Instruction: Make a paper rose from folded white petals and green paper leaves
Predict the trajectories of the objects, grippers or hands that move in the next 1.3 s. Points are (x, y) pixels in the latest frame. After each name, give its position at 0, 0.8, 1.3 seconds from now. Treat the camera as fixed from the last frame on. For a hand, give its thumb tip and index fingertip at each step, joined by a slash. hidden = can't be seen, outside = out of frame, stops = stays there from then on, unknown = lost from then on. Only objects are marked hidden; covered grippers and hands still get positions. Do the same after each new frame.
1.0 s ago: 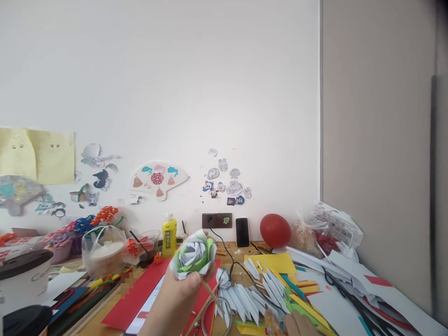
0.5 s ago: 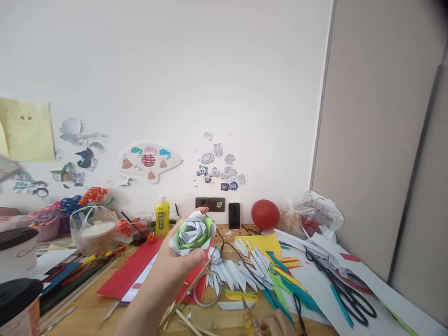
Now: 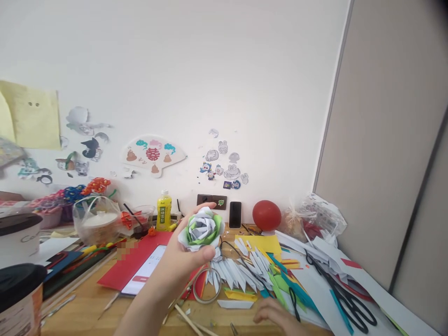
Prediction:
white and green paper rose on a stick: (202, 230) (220, 247) (222, 249)
left hand: (218, 246)/(211, 206) (241, 270)/(224, 223) (238, 273)/(226, 225)
right hand: outside/(254, 328) (252, 263)/(237, 257) (282, 228)/(276, 252)

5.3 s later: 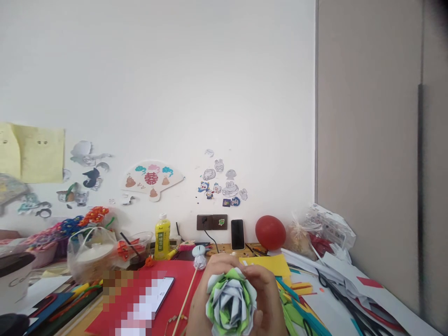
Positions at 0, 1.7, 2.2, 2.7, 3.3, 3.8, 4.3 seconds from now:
white and green paper rose on a stick: (230, 303) (183, 270) (201, 282) (220, 304) (238, 316) (238, 318) (240, 321)
wooden curling stick: hidden hidden (251, 245) (276, 271) (285, 281) (289, 276) (298, 290)
left hand: (257, 310)/(240, 278) (202, 265)/(192, 249) (215, 282)/(211, 263) (228, 290)/(228, 284) (243, 300)/(248, 294) (242, 301)/(247, 293) (249, 304)/(251, 293)

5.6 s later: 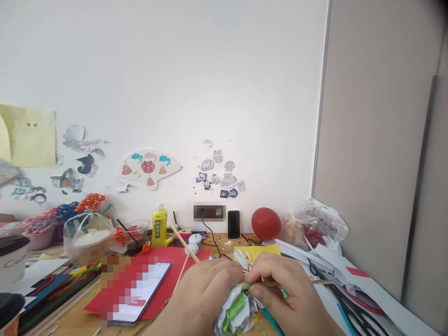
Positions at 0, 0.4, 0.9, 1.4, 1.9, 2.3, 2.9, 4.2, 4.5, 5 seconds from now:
white and green paper rose on a stick: (235, 309) (234, 309) (233, 304) (234, 309) (236, 315) (233, 317) (235, 318) (233, 301) stops
wooden curling stick: (288, 284) (297, 290) (280, 275) (290, 276) (289, 274) (296, 283) (298, 282) (270, 279) (291, 284) (289, 283)
left hand: (243, 288)/(244, 291) (239, 287)/(245, 285) (237, 301)/(242, 278) (231, 307)/(239, 293) (230, 314)/(240, 304) (229, 318)/(238, 309) (229, 316)/(239, 316) (233, 284)/(240, 280) (231, 280)/(239, 281) (230, 281)/(239, 281)
right hand: (249, 280)/(248, 288) (251, 284)/(247, 289) (266, 273)/(265, 277) (253, 292)/(248, 293) (246, 317)/(247, 301) (248, 303)/(248, 315) (248, 305)/(246, 307) (247, 275)/(253, 289) (251, 280)/(248, 288) (249, 279)/(247, 289)

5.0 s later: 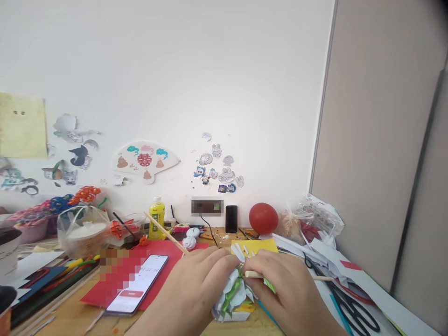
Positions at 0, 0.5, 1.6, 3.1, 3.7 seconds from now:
wooden curling stick: (288, 276) (294, 283) (286, 283) (288, 285) (289, 285)
left hand: (228, 274)/(237, 273) (232, 281)/(240, 274) (223, 284)/(236, 284) (231, 288)/(239, 274) (225, 288)/(239, 274)
right hand: (248, 272)/(246, 282) (262, 286)/(255, 292) (257, 287)/(246, 295) (261, 288)/(243, 292) (262, 289)/(246, 290)

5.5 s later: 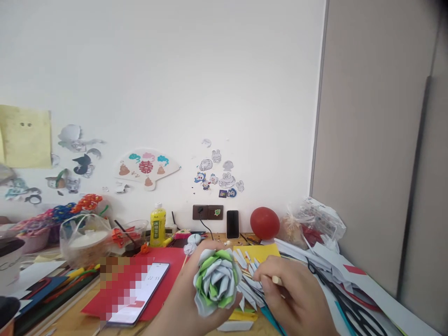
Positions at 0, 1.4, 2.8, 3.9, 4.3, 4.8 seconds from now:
white and green paper rose on a stick: (216, 280) (232, 282) (236, 285) (235, 286) (238, 292) (205, 264)
wooden curling stick: (281, 282) (272, 274) (292, 291) (290, 291) (292, 294) hidden
left hand: (235, 289)/(223, 256) (232, 283)/(237, 258) (233, 290)/(242, 273) (243, 299)/(242, 278) (245, 312)/(245, 286) (228, 271)/(214, 245)
right hand: (266, 273)/(258, 285) (252, 269)/(246, 275) (262, 287)/(249, 288) (263, 288)/(254, 298) (253, 297)/(252, 311) (228, 294)/(228, 257)

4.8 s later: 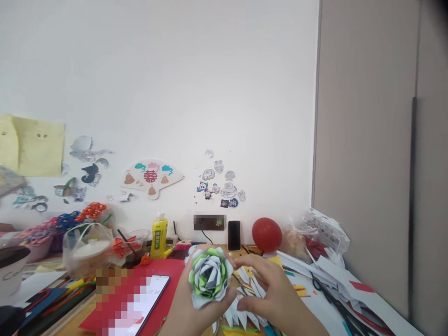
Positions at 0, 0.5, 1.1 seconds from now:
white and green paper rose on a stick: (209, 274) (200, 261) (205, 248)
left hand: (232, 282)/(218, 256) (223, 268)/(221, 259) (220, 260)/(221, 248)
right hand: (232, 307)/(231, 269) (222, 321)/(217, 328) (225, 302)/(220, 313)

